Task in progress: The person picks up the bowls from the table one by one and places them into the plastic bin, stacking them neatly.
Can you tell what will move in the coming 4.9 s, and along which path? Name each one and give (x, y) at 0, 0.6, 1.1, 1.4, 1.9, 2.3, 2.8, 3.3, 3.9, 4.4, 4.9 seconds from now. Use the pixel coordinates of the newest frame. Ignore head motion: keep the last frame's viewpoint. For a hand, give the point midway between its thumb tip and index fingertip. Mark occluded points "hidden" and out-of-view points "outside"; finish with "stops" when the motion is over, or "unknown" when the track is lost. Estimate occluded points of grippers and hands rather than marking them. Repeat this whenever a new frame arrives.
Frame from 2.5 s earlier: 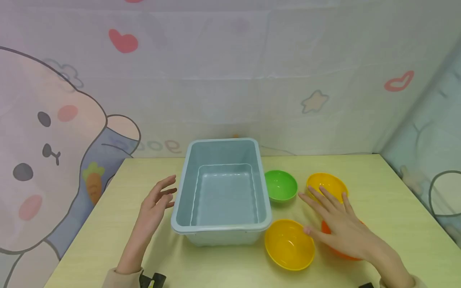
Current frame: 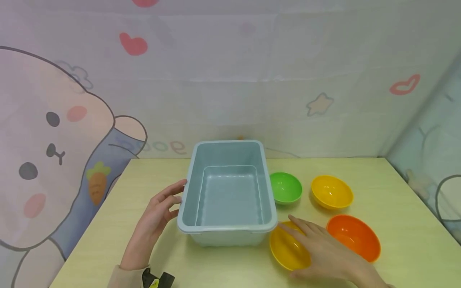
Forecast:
yellow plastic bowl: (294, 246) (293, 246) (294, 246) (294, 246) (293, 246) (295, 246) (298, 247) (301, 248) (304, 248) (304, 246) (302, 244)

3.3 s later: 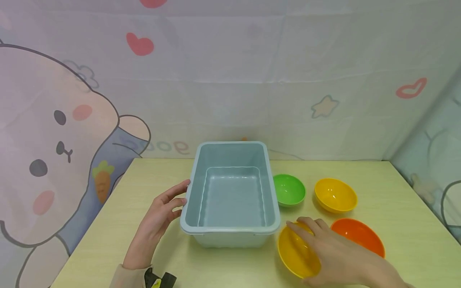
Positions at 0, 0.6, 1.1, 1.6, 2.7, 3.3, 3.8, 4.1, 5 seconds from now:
yellow plastic bowl: (304, 250) (307, 250) (308, 249) (305, 246) (295, 228) (287, 215) (277, 201) (267, 191) (247, 170)
right hand: (286, 245) (287, 245) (289, 244) (290, 242) (283, 225) (276, 213) (266, 200) (258, 190) (240, 170)

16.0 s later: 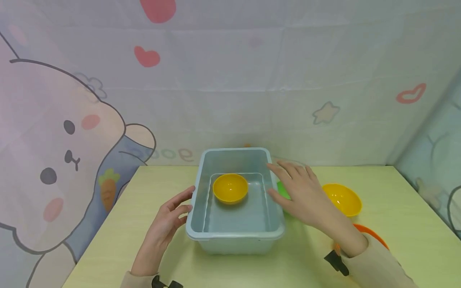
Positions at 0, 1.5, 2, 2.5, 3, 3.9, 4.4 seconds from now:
right hand: (265, 175) (298, 201) (309, 210) (323, 218) (328, 228) (332, 232) (333, 234)

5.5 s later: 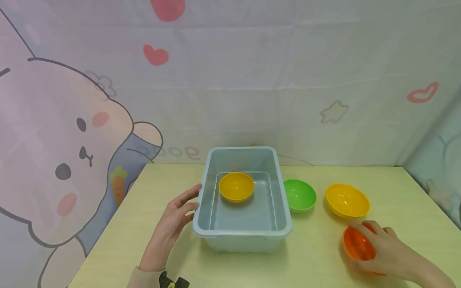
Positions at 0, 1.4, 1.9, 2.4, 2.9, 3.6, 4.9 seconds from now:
orange plastic bowl: (368, 249) (356, 233) (348, 225) (344, 219) (334, 211) (321, 200) (305, 187)
right hand: (340, 236) (330, 228) (324, 222) (320, 216) (313, 209) (300, 200) (285, 187)

